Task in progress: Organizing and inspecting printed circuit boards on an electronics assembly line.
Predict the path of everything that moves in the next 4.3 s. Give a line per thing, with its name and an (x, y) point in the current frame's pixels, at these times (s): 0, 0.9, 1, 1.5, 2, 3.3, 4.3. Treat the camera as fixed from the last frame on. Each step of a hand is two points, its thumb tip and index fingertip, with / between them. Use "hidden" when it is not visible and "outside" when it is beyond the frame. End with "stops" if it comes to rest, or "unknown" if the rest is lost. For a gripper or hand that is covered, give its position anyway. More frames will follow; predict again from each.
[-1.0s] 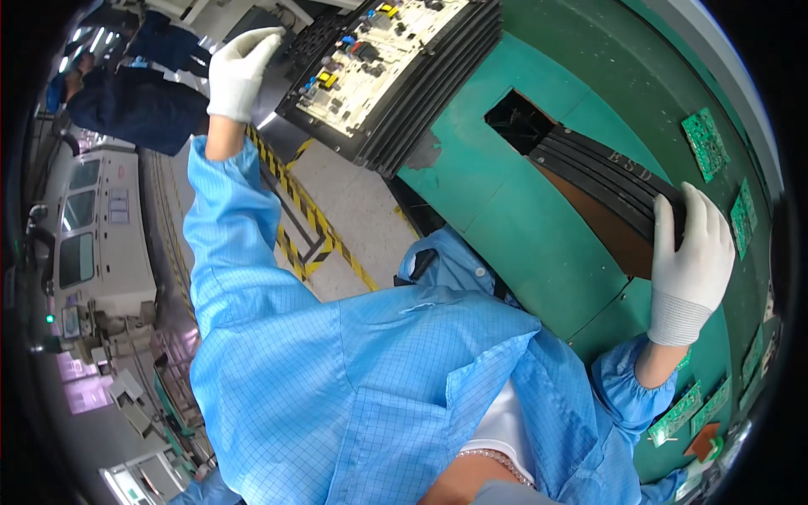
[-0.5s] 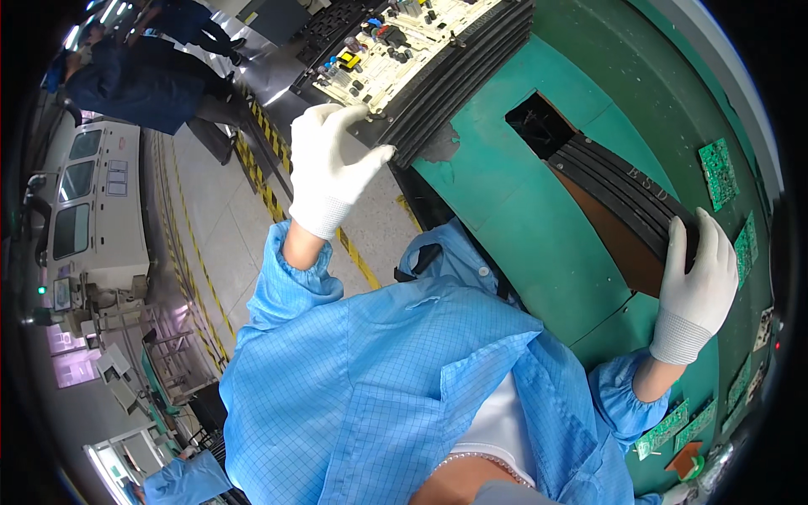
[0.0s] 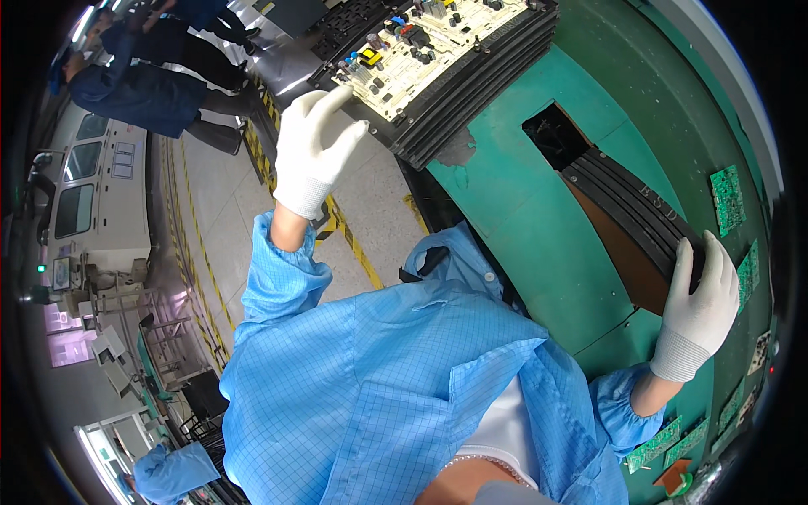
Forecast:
left hand: (361, 128)/(344, 95) (326, 76)/(323, 57) (328, 62)/(328, 44) (388, 14)/(382, 6) (473, 59)/(459, 29) outside outside

